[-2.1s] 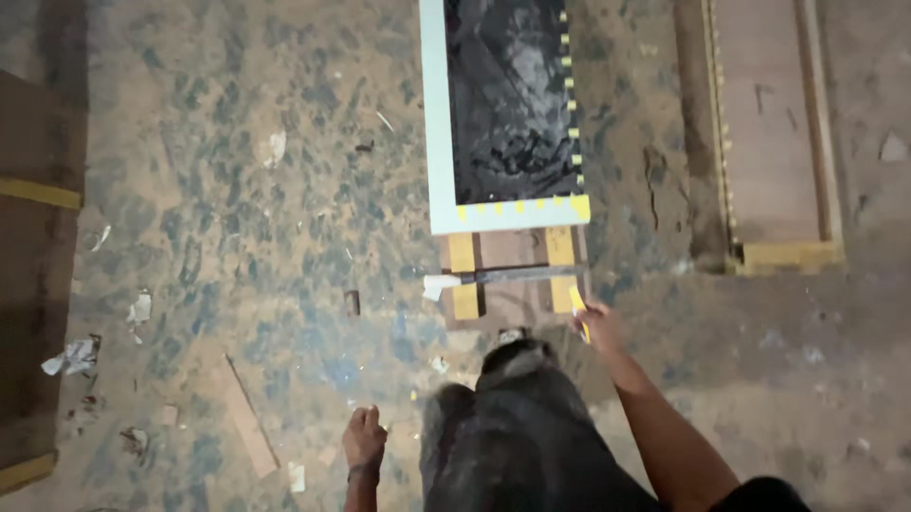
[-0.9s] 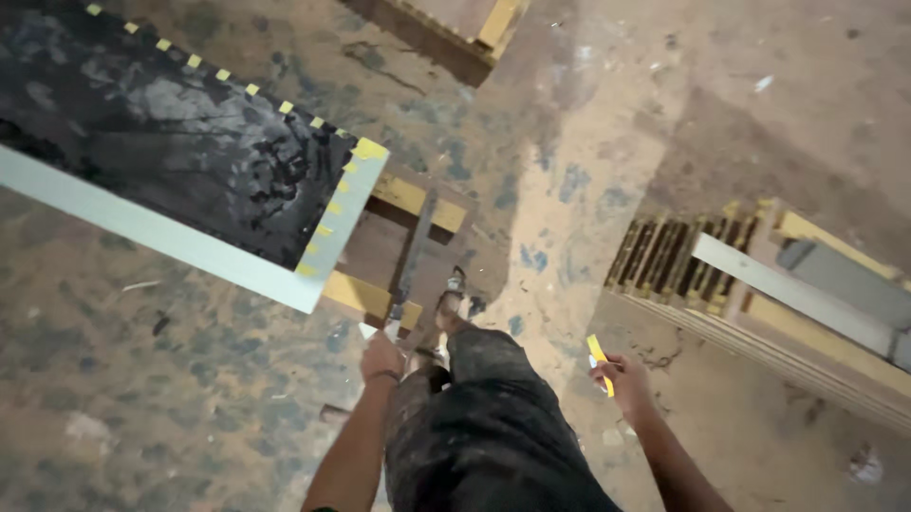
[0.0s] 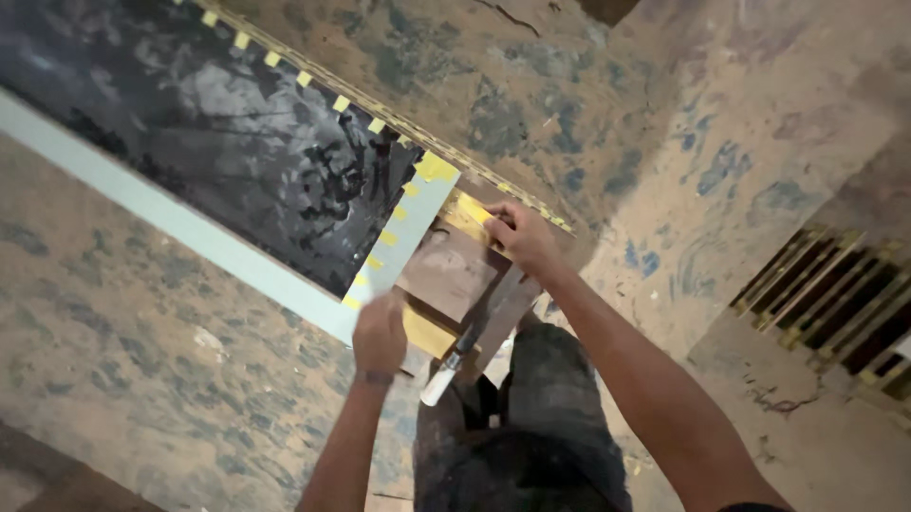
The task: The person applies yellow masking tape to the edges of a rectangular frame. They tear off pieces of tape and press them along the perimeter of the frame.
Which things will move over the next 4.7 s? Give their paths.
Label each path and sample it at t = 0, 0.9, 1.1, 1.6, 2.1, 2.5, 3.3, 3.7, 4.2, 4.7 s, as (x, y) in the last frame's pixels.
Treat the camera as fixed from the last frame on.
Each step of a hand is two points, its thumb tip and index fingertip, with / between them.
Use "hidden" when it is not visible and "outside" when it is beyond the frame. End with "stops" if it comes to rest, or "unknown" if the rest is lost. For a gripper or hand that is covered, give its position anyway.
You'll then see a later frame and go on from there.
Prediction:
yellow masking tape roll: (492, 228) (482, 222) (469, 245) (457, 231) (464, 240) (449, 248) (463, 247) (449, 256) (465, 236) (464, 250)
left hand: (404, 307)/(400, 296) (463, 180)/(421, 148) (462, 179)/(421, 148) (433, 195)/(394, 155) (447, 203)/(408, 166) (452, 199)/(410, 162) (438, 195)/(411, 167) (451, 204)/(412, 168) (429, 192)/(414, 169) (437, 198)/(411, 170)
right hand: (489, 224)/(486, 215) (478, 201)/(481, 210) (474, 220)/(471, 233) (453, 216)/(451, 225) (461, 223)/(461, 227) (455, 236)/(448, 242) (460, 225)/(456, 231) (455, 242)/(448, 246) (460, 225)/(460, 227) (461, 226)/(464, 229)

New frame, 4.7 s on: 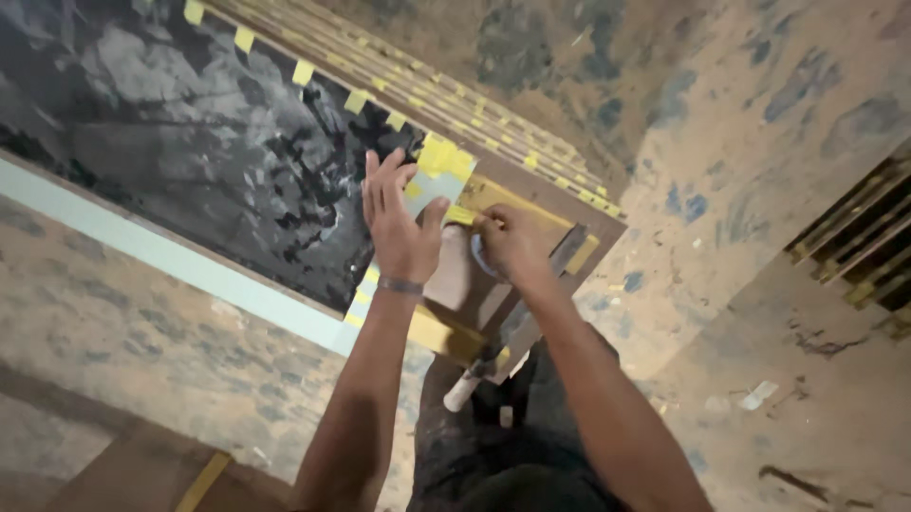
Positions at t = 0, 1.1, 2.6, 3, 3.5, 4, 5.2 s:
yellow masking tape roll: (487, 250) (453, 260) (445, 287) (462, 282) (458, 304) (461, 292) (502, 350)
left hand: (449, 202)/(411, 169) (431, 230)/(393, 196) (411, 259)/(385, 218) (427, 262)/(381, 220) (396, 271)/(382, 222) (426, 264)/(381, 223) (396, 290)/(404, 295)
right hand: (481, 222)/(485, 222) (450, 247)/(452, 249) (435, 278)/(440, 274) (465, 268)/(467, 262) (453, 289)/(459, 290) (458, 272)/(460, 276) (500, 345)/(499, 339)

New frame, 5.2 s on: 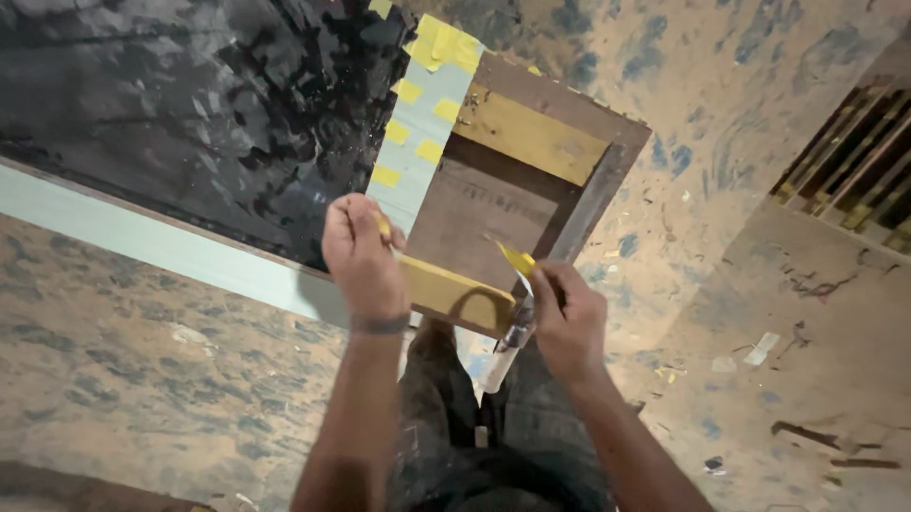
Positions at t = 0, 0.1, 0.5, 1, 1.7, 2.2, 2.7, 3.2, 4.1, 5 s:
yellow masking tape roll: (530, 282) (512, 291) (502, 267) (446, 234) (447, 231) (453, 230) (473, 238) (488, 244) (466, 224) (493, 297)
small scrap of yellow tape: (383, 228) (446, 272) (359, 316) (284, 355) hidden hidden hidden hidden hidden hidden
left hand: (399, 210)/(408, 219) (427, 257)/(431, 251) (383, 376)/(375, 361) (292, 361)/(284, 345) (275, 344)/(274, 338) (243, 296)/(222, 279) (419, 181)/(368, 173) (396, 186)/(364, 170) (413, 182)/(366, 170) (411, 191)/(371, 180)
right hand: (527, 275)/(524, 270) (522, 284)/(520, 279) (498, 262)/(496, 262) (441, 213)/(440, 227) (443, 210)/(442, 222) (446, 208)/(447, 223) (459, 218)/(464, 215) (480, 217)/(480, 222) (454, 212)/(458, 215) (488, 261)/(484, 273)

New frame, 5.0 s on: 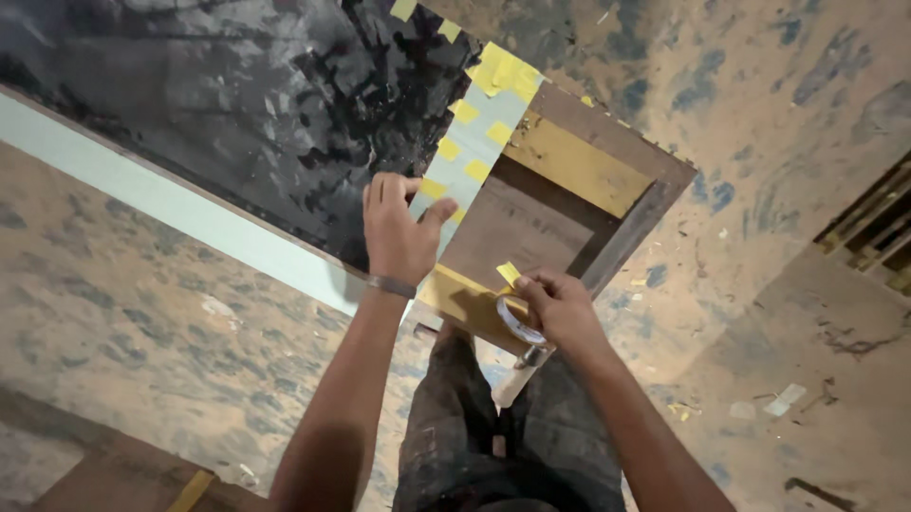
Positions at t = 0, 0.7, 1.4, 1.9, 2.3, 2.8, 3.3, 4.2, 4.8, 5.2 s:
yellow masking tape roll: (521, 314) (491, 279) (487, 289) (486, 281) (496, 280) (491, 285) (495, 262) (483, 370) (462, 299) (456, 289)
left hand: (456, 205)/(419, 190) (440, 234)/(401, 218) (401, 249)/(398, 217) (436, 237)/(400, 217) (452, 254)/(397, 216) (438, 237)/(397, 219) (435, 231)/(398, 218) (458, 245)/(397, 216) (421, 269)/(383, 245) (436, 275)/(381, 238)
right hand: (520, 279)/(515, 290) (479, 262)/(481, 257) (477, 278)/(476, 276) (483, 274)/(477, 267) (490, 265)/(490, 265) (484, 273)/(484, 267) (495, 259)/(492, 255) (473, 352)/(479, 352) (451, 294)/(457, 295) (454, 282)/(456, 275)

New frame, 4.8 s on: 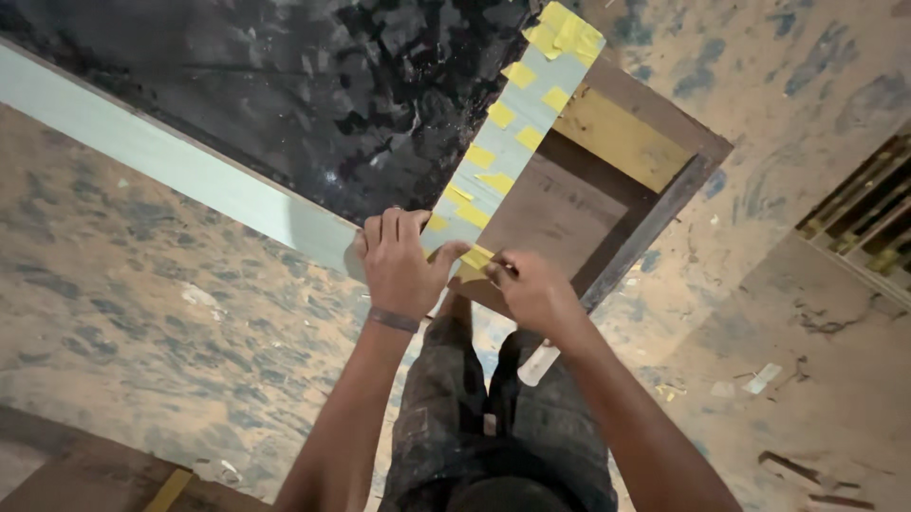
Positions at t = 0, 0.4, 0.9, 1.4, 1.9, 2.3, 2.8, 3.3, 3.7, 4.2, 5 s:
yellow masking tape roll: (501, 274) (493, 265) (483, 314) (476, 308) (489, 304) (483, 293) (489, 314) (447, 284) (442, 288) (440, 283) (451, 290)
left hand: (466, 242)/(426, 216) (480, 248)/(425, 209) (478, 241)/(425, 206) (418, 231)/(409, 218) (450, 266)/(406, 220) (472, 273)/(395, 238) (442, 281)/(385, 236) (392, 262)/(324, 227) (395, 262)/(321, 226) (400, 259)/(323, 224) (408, 248)/(322, 225)
right hand: (492, 269)/(495, 271) (493, 257)/(491, 251) (483, 301)/(482, 307) (476, 315)/(474, 285) (476, 291)/(482, 280) (471, 278)/(477, 278) (480, 306)/(483, 305) (435, 281)/(440, 278) (435, 284)/(439, 282) (428, 278)/(438, 284) (441, 285)/(449, 287)

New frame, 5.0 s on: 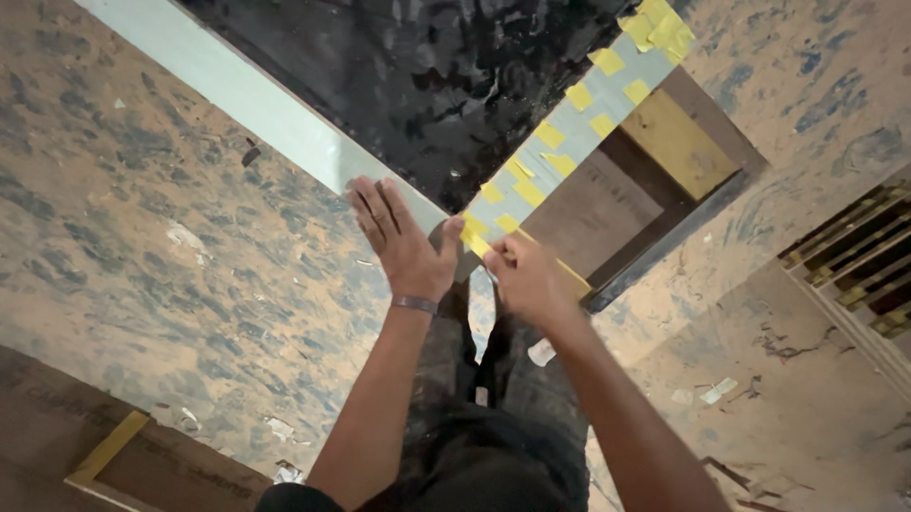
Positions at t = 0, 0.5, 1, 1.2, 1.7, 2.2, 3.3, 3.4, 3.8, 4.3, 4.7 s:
yellow masking tape roll: (494, 263) (506, 265) (503, 255) (502, 256) (498, 256) (550, 360) outside outside outside outside outside
long strip of yellow tape: hidden hidden hidden hidden hidden (550, 302) outside outside outside outside outside
left hand: (460, 217)/(381, 179) (461, 216)/(383, 180) (494, 240)/(411, 202) (496, 236)/(416, 199) (431, 193)/(401, 205) (469, 333)/(450, 296) outside outside outside outside outside
right hand: (487, 257)/(490, 261) (506, 255)/(505, 249) (504, 255)/(502, 245) (502, 251)/(499, 245) (501, 252)/(496, 241) (553, 366)/(539, 345) outside outside outside outside outside

